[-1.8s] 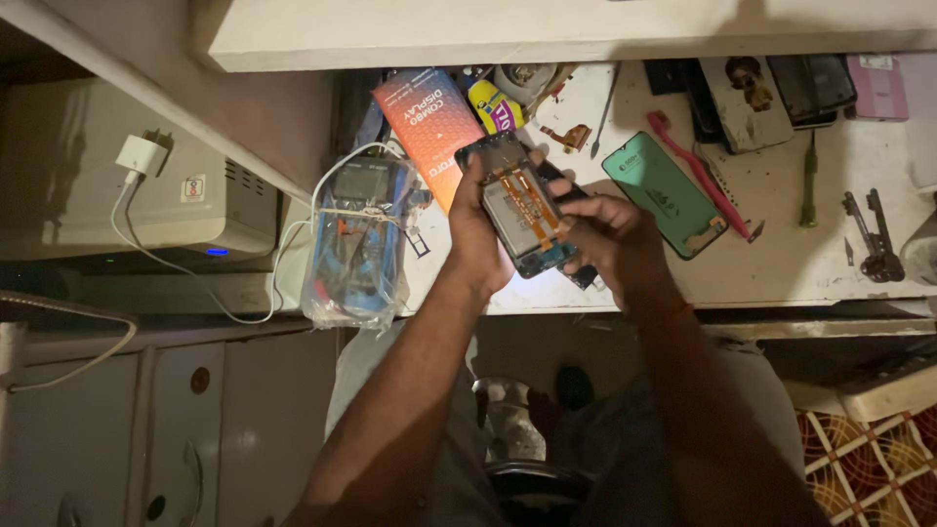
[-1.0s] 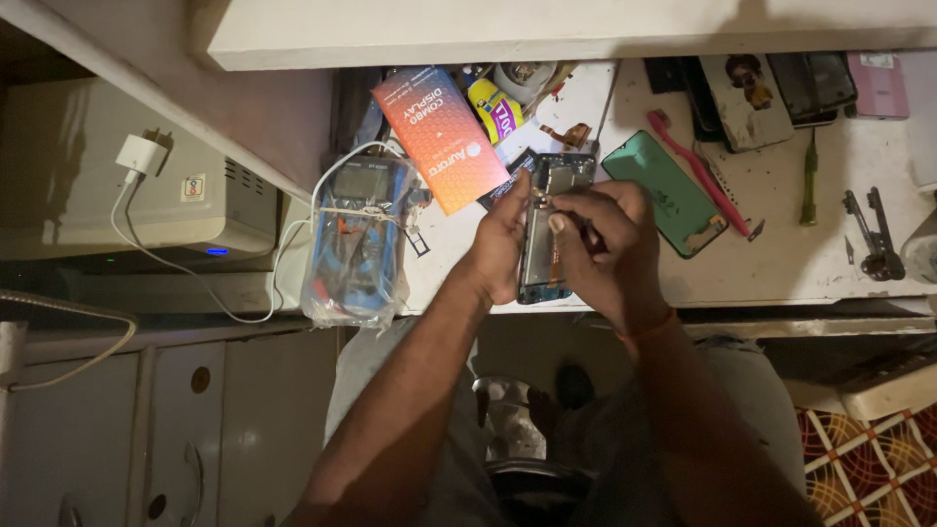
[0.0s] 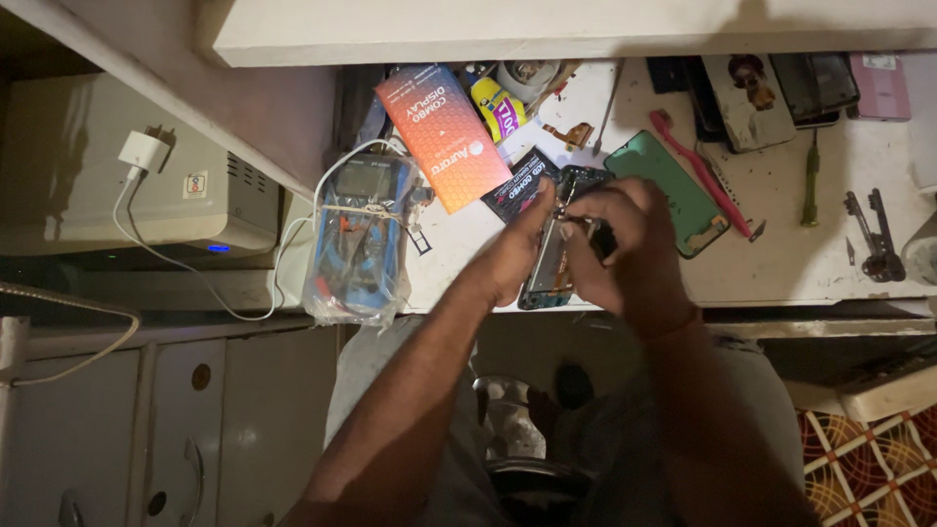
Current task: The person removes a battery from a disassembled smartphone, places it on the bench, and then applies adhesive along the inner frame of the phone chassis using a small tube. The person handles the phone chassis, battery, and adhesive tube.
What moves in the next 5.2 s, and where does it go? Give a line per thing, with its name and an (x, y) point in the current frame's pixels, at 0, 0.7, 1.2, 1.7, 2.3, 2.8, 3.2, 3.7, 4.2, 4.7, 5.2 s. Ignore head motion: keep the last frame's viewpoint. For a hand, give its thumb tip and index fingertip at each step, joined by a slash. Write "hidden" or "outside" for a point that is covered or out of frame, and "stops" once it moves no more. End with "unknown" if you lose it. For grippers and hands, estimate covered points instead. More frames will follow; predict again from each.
smartphone chassis with battery and flex cables: (561, 237) (556, 227) (557, 229) (554, 229) (546, 220) (504, 187) (494, 184) (497, 182) (500, 183) (494, 184) (494, 188)
left hand: (542, 178)/(595, 224) (522, 167)/(583, 210) (524, 171)/(582, 202) (522, 174)/(576, 206) (499, 161)/(567, 181) (430, 159)/(533, 134) (420, 166)/(514, 133) (428, 172)/(512, 133) (432, 173)/(518, 134) (423, 167)/(514, 132) (417, 164)/(520, 133)
right hand: (571, 228)/(580, 210) (582, 224)/(586, 202) (574, 224)/(577, 205) (570, 229)/(568, 202) (576, 217)/(580, 186) (570, 232)/(567, 225) (553, 235)/(549, 238) (556, 230)/(541, 234) (557, 233)/(547, 236) (577, 222)/(552, 213) (546, 259)/(543, 233)

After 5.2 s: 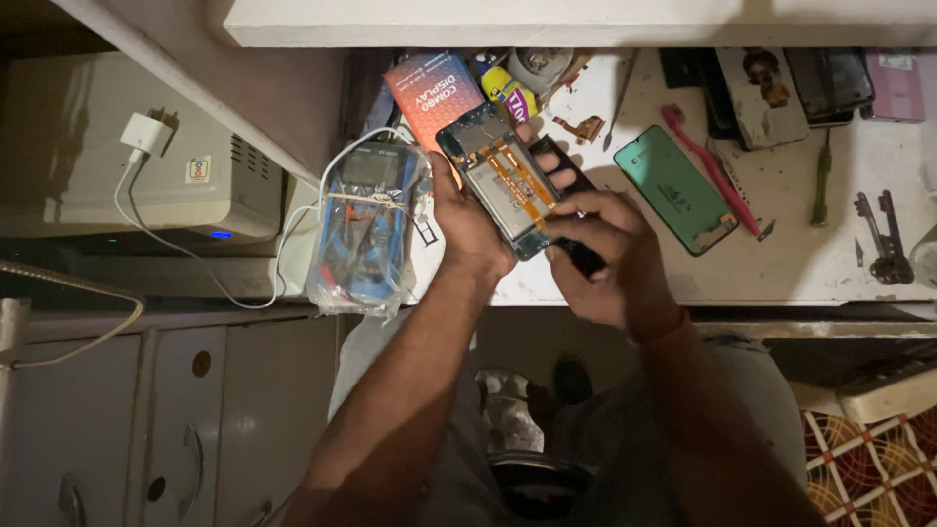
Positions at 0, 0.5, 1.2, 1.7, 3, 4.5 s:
left hand: (423, 154)/(529, 126) (501, 194)/(529, 125) (512, 153)/(537, 128) (522, 157)/(548, 133) (525, 158)/(549, 140) (434, 150)/(536, 126)
right hand: (552, 253)/(550, 227) (548, 259)/(546, 224) (548, 257)/(552, 224) (549, 263)/(553, 234) (546, 265)/(551, 246) (519, 272)/(556, 203)

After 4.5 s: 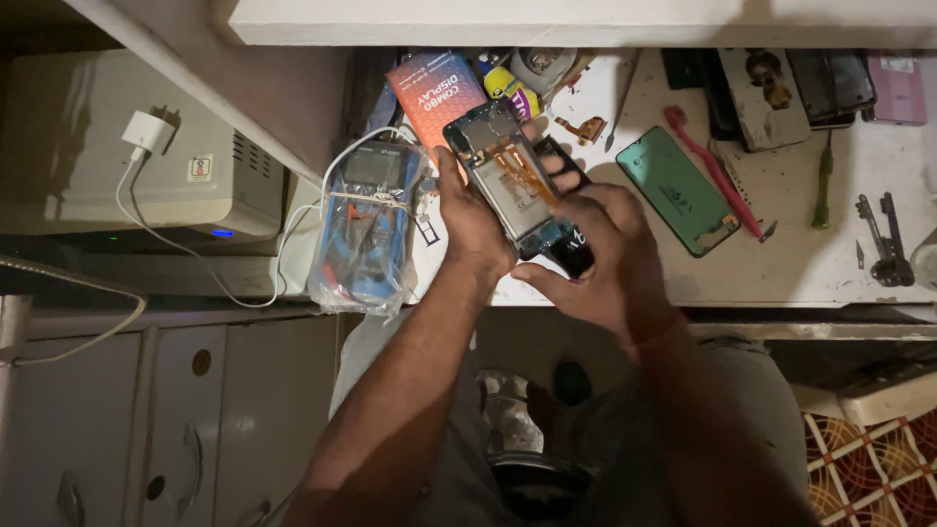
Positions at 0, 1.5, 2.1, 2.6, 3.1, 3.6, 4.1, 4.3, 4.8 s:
smartphone chassis with battery and flex cables: (511, 177) (545, 180) (581, 153) (578, 187) (607, 159) (638, 145) (635, 145) (602, 157) (523, 204)
green-backed display panel with orange flex cable: hidden (506, 189) (505, 178) (473, 171) (487, 184) (549, 213) (561, 203) (569, 207) (569, 207)
left hand: (436, 150)/(537, 127) (483, 146)/(535, 141) (463, 141)/(528, 127) (405, 142)/(482, 118) (463, 150)/(492, 138) (551, 222)/(533, 170) (566, 213)/(540, 174) (548, 192)/(500, 153) (484, 139)/(536, 121)
right hand: (520, 272)/(557, 204) (557, 244)/(585, 180) (608, 217)/(604, 186) (597, 252)/(618, 203) (650, 216)/(640, 198) (696, 188)/(652, 190) (696, 183)/(641, 178) (665, 183)/(604, 186) (612, 239)/(571, 204)

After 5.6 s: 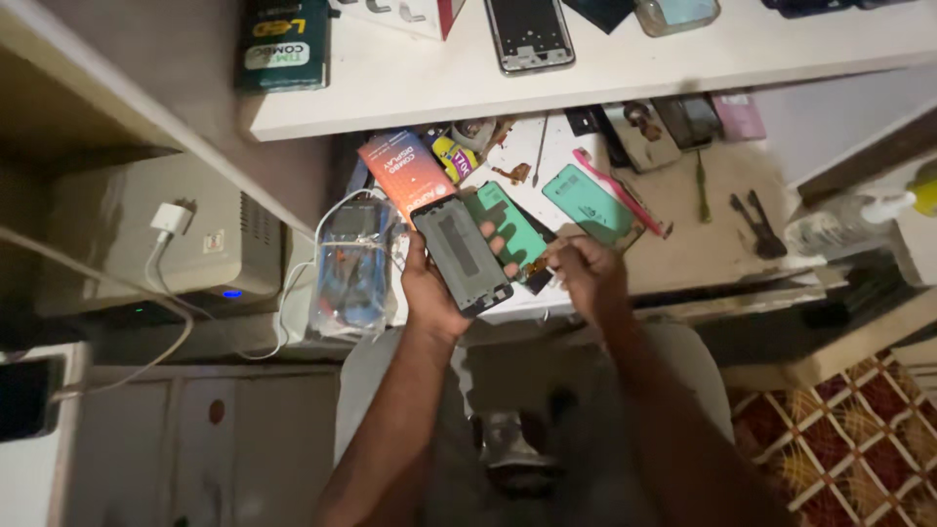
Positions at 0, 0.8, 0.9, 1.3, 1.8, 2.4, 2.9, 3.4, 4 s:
metal tweezers: hidden hidden hidden hidden hidden hidden hidden (547, 318) (532, 337)
right hand: (560, 244)/(548, 253) (643, 200)/(649, 202) (639, 193)/(647, 197) (625, 196)/(633, 204) (621, 196)/(624, 187) (624, 190)/(632, 194) (598, 259)/(595, 254) (550, 313)/(528, 305) (521, 339)/(515, 308)

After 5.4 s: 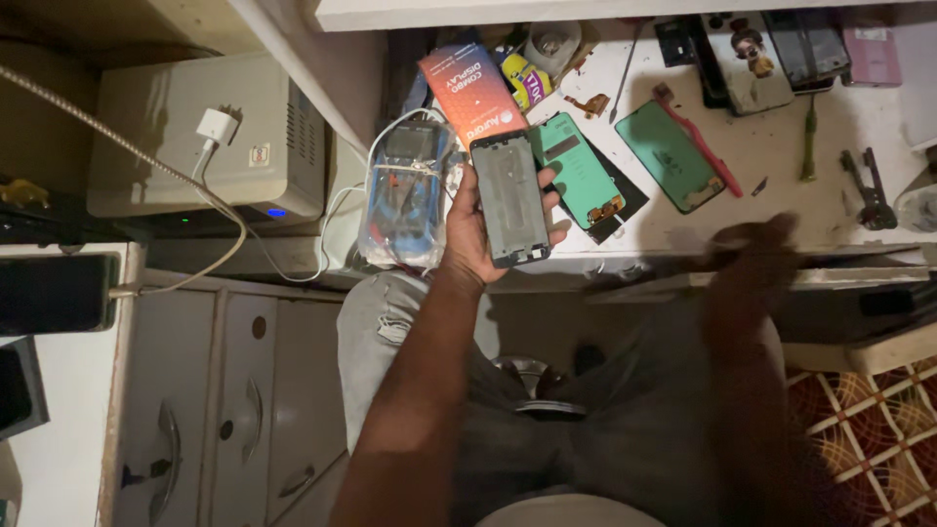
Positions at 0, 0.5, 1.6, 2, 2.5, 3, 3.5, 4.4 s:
smartphone chassis with battery and flex cables: (509, 199) (503, 203) (502, 208) (501, 202) (504, 198) (546, 180) (516, 202) (557, 224)
long thin silver tweezers: hidden hidden hidden (800, 203) (752, 236) (786, 387) (760, 431) (763, 414)
left hand: (462, 168)/(526, 157) (456, 173)/(522, 163) (455, 173)/(522, 167) (453, 169)/(519, 162) (446, 167)/(514, 134) (411, 175)/(559, 109) (367, 208)/(505, 104) (420, 214)/(557, 121)
right hand: (751, 226)/(729, 222) (743, 159)/(768, 177) (805, 72)/(862, 70) (820, 203)/(820, 216) (741, 238)/(743, 224) (731, 337)/(743, 314) (705, 362)/(730, 356) (701, 335)/(728, 335)

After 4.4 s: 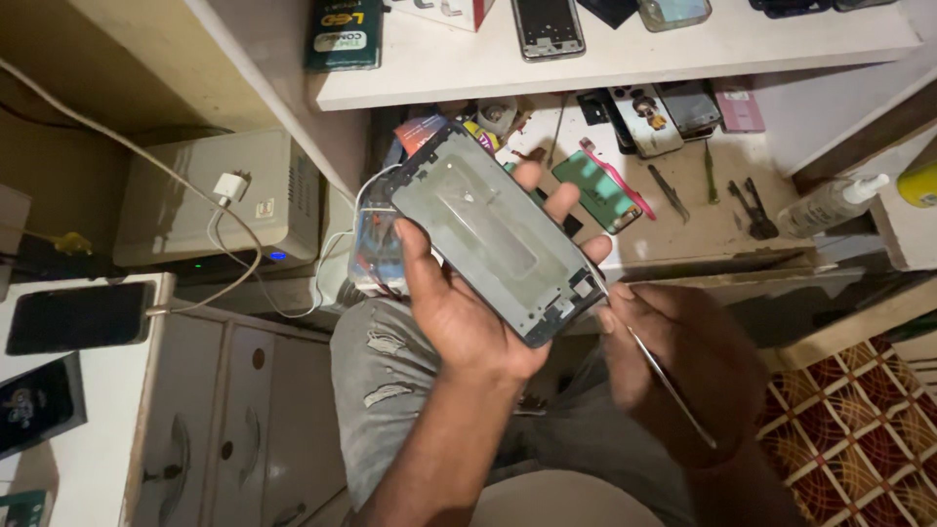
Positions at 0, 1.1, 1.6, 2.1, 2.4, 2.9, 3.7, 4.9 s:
smartphone chassis with battery and flex cables: (496, 234) (574, 279) (579, 283) (579, 280) (580, 290) (583, 295) (585, 292) (463, 244)
long thin silver tweezers: (653, 360) (704, 249) (732, 208) (715, 232) (716, 256) (706, 259) (653, 298) (581, 404)
left hand: (394, 233)/(488, 162) (493, 246)/(605, 227) (507, 227)/(624, 233) (500, 227)/(619, 231) (501, 238)/(612, 262) (504, 247)/(613, 270) (527, 253)/(583, 244) (390, 232)/(473, 190)
right hand: (608, 309)/(620, 302) (641, 209)/(656, 196) (671, 189)/(666, 191) (670, 218)/(673, 202) (643, 236)/(656, 213) (624, 256)/(641, 221) (585, 265)/(596, 254) (537, 381)/(536, 356)

